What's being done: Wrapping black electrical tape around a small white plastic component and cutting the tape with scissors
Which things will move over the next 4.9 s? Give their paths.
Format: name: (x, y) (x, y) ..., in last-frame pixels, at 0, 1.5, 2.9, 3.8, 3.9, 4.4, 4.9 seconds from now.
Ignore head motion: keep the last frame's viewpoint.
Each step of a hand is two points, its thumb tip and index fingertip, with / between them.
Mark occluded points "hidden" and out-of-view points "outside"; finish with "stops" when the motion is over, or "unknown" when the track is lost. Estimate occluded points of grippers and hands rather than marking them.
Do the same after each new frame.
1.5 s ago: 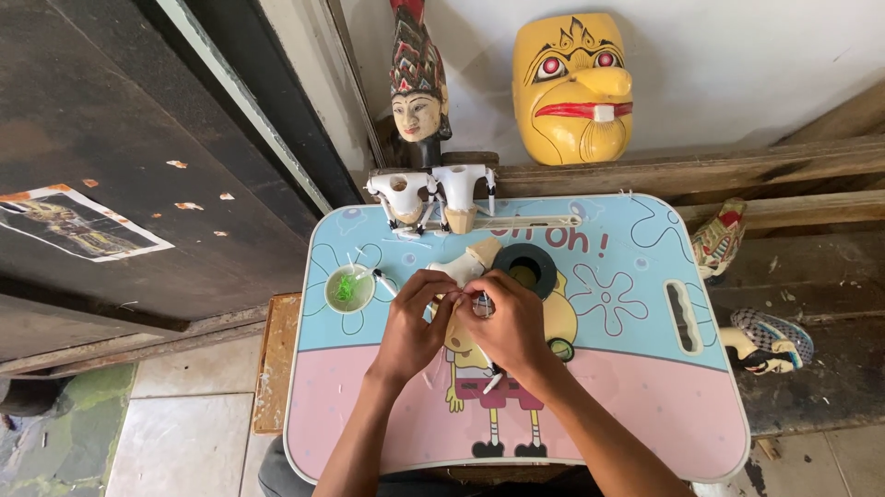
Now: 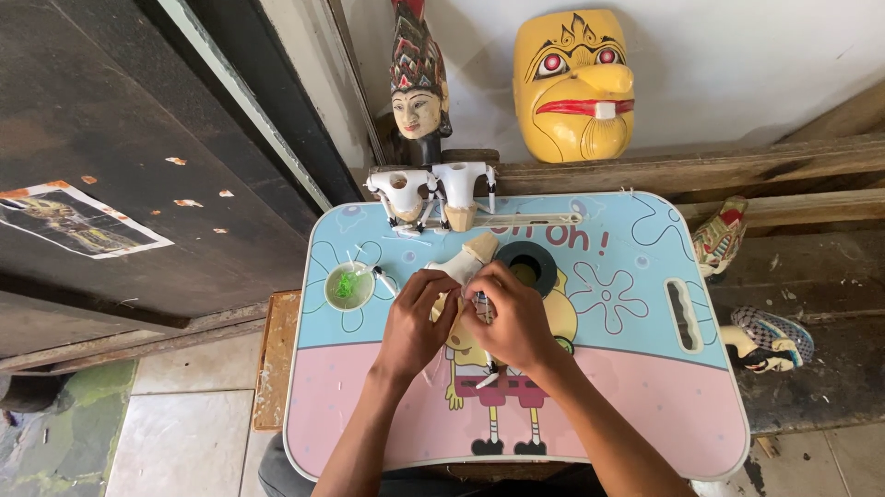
black and green scissors: (553, 348) (553, 348) (553, 348) (530, 354) (531, 352) (512, 336) (490, 329)
right hand: (467, 300)/(470, 302) (473, 299)/(461, 286) (470, 287)/(462, 286) (561, 359)/(548, 347) (556, 363)/(544, 341) (532, 357)/(513, 326) (510, 345)/(490, 321)

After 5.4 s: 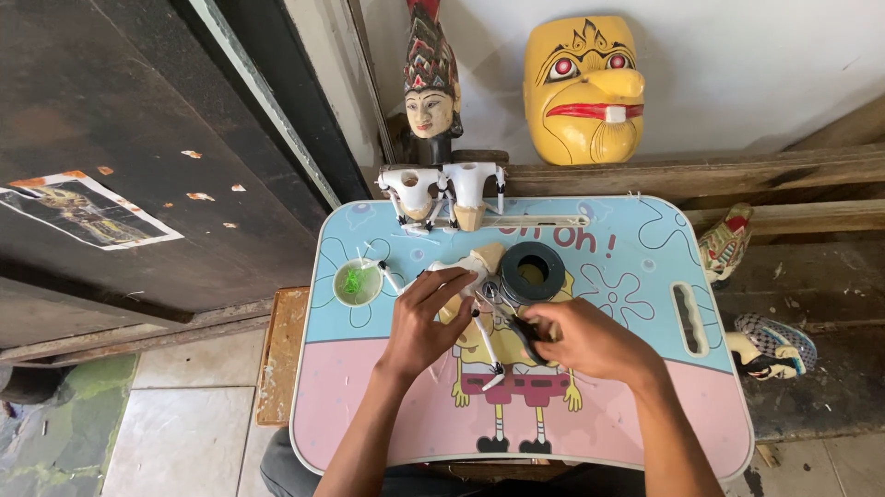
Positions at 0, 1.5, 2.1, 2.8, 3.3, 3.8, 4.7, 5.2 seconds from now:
white puppet torso with jointed arms: (467, 269) (453, 281) (515, 207) (543, 193) (537, 192) (540, 193) (573, 188) (573, 188)
black and green scissors: (520, 329) (545, 357) stops
left hand: (467, 295)/(477, 276) (432, 273)/(432, 281) (433, 276)/(436, 283) (446, 282)/(447, 289) (450, 282)/(450, 290) (454, 284)/(454, 293) (468, 291)/(468, 300) (490, 301)/(482, 311)
right hand: (534, 349)/(517, 328) (470, 303)/(460, 278) (523, 220)/(538, 185) (555, 200)/(557, 170) (551, 191)/(556, 162) (553, 194)/(561, 173) (513, 269)/(509, 269) (504, 277)/(503, 276)

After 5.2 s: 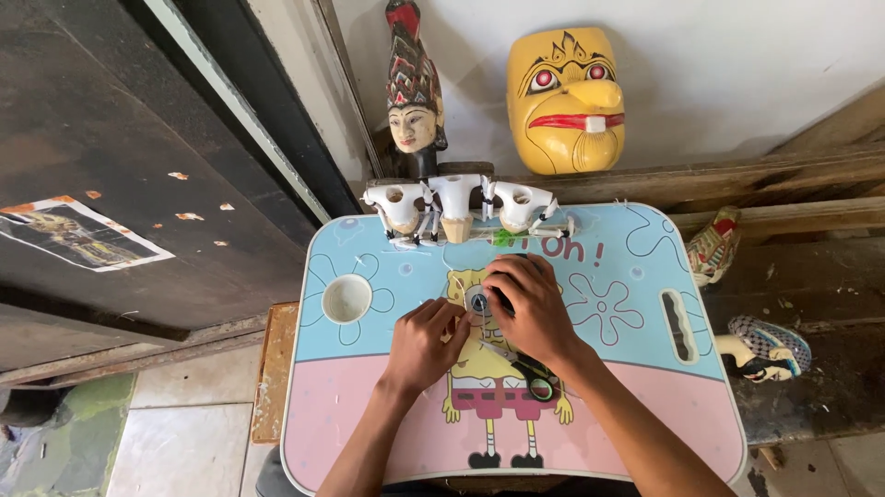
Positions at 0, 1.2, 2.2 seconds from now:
right hand: (487, 289)/(486, 288) (489, 278)/(489, 270) (480, 296)/(485, 264)

